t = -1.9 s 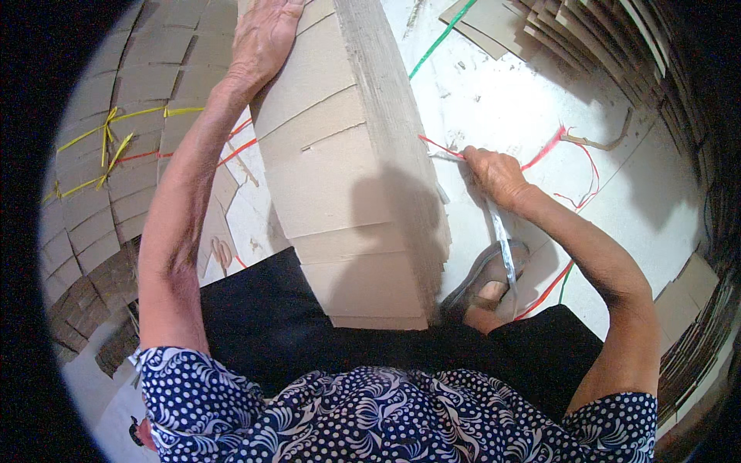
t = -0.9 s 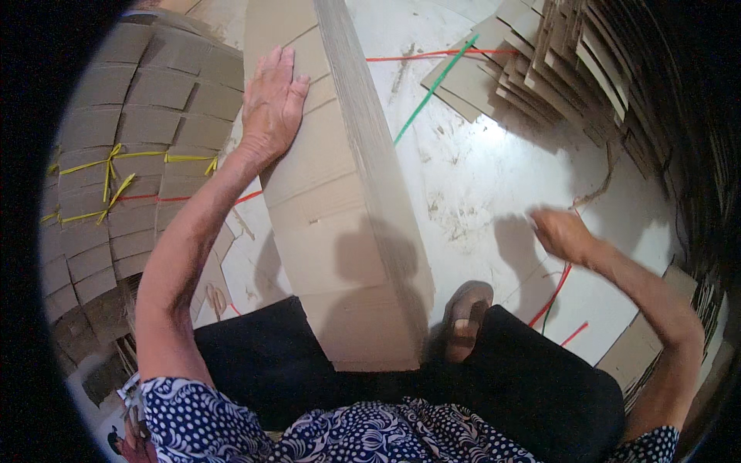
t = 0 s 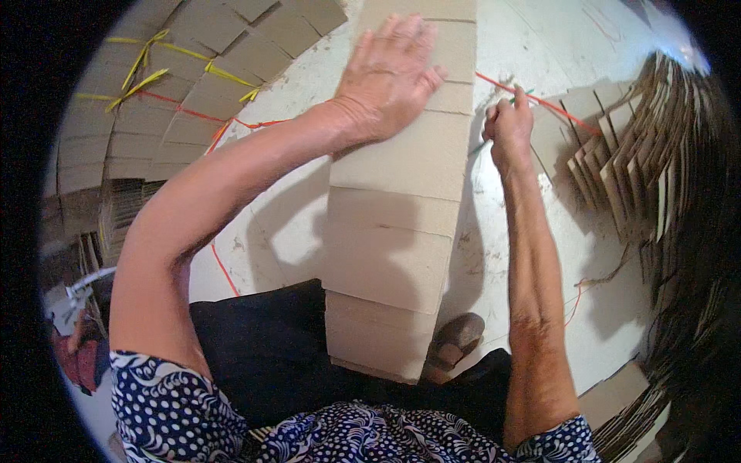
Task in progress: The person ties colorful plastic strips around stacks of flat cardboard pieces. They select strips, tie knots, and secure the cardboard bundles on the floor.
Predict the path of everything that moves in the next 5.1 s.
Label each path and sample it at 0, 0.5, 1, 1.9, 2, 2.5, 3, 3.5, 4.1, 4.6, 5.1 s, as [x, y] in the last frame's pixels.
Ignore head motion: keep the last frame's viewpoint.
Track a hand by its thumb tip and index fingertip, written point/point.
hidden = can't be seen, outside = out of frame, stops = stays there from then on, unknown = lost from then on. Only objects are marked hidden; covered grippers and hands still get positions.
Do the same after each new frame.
green and red plastic strip: [484, 141] [512, 85] [251, 114] [260, 123] [256, 109] [415, 165] [505, 212] [406, 163] [211, 155] [191, 154] [208, 164]
left hand: [434, 74]/[424, 28] [454, 89]/[448, 40] [420, 49]/[432, 29] [282, 104]/[291, 104] [260, 107]/[268, 105] [316, 127]/[322, 129] [322, 133]/[329, 134] [313, 118]/[319, 122] [342, 122]/[354, 97] [297, 100]/[336, 96] [329, 135]/[332, 117]
right hand: [501, 103]/[517, 86] [542, 93]/[534, 92] [396, 99]/[393, 106] [383, 113]/[386, 116] [395, 100]/[390, 104] [518, 146]/[514, 152] [562, 186]/[561, 184] [658, 130]/[645, 125] [330, 127]/[327, 119] [346, 116]/[341, 110] [354, 102]/[356, 111]

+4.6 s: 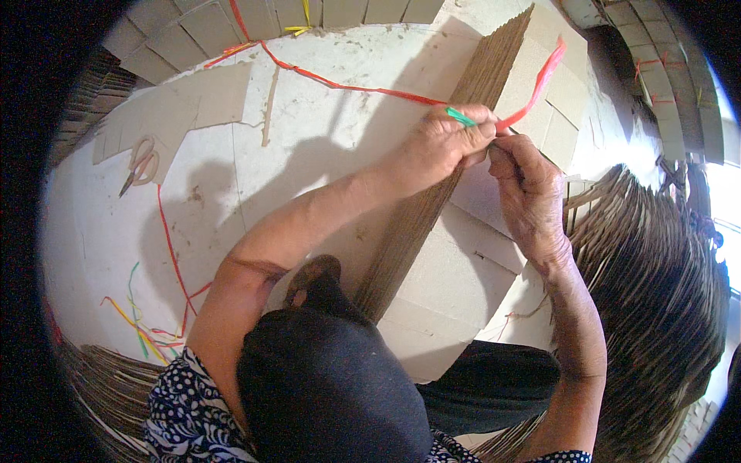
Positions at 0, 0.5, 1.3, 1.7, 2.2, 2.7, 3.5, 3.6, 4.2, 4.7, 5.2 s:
long stack of flat cardboard pieces: [472, 208] [472, 208] [472, 208] [487, 186] [501, 171] [478, 196] stops
green and red plastic strip: [489, 130] [512, 169] [483, 171] [494, 168] [499, 165] [499, 171] [465, 167] [459, 152] [475, 151] [458, 158] [475, 163]
left hand: [496, 128]/[506, 142] [494, 173]/[514, 168] [434, 165]/[418, 182] [480, 116]/[468, 155] [452, 104]/[447, 142] [477, 164]/[488, 176] [476, 158]/[487, 149] [473, 149]/[482, 147] [471, 152]/[476, 153] [465, 167]/[471, 162] [468, 180]/[469, 166]
right hand: [495, 158]/[490, 148] [521, 163]/[496, 156] [559, 183]/[546, 180] [559, 155]/[550, 175] [571, 173]/[566, 183] [563, 164]/[559, 181] [454, 125]/[456, 92] [477, 137]/[484, 83] [482, 170]/[478, 171] stops

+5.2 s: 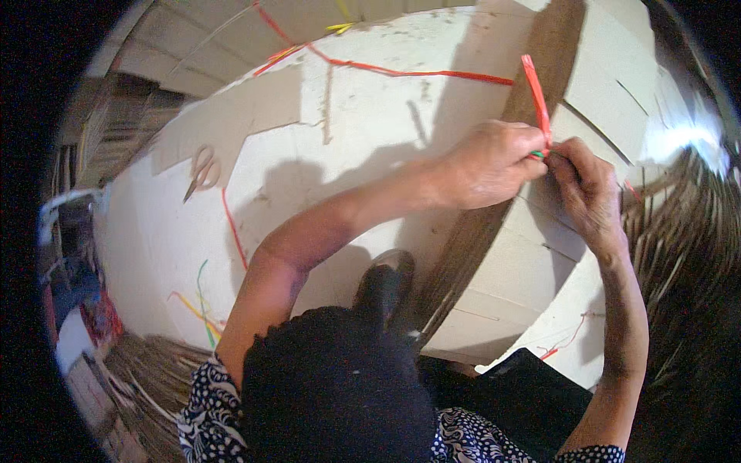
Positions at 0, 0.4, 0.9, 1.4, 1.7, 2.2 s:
long stack of flat cardboard pieces: [533, 197] [533, 197] [533, 197] [519, 143] [531, 140] [523, 130]
green and red plastic strip: [546, 150] [540, 158] [549, 167] [527, 161] stops
long red plastic strip: [463, 75] [463, 75] [463, 75] [463, 75] [570, 126] [578, 127]
left hand: [540, 169]/[541, 153] [510, 166]/[513, 162] [540, 108]/[543, 65] [608, 106]/[611, 68] [605, 107]/[613, 68] [599, 92]/[603, 53]
right hand: [555, 160]/[555, 158] [587, 159]/[589, 162] [615, 196]/[619, 200] [604, 164]/[605, 162] [610, 151]/[609, 149] [621, 134]/[624, 130]

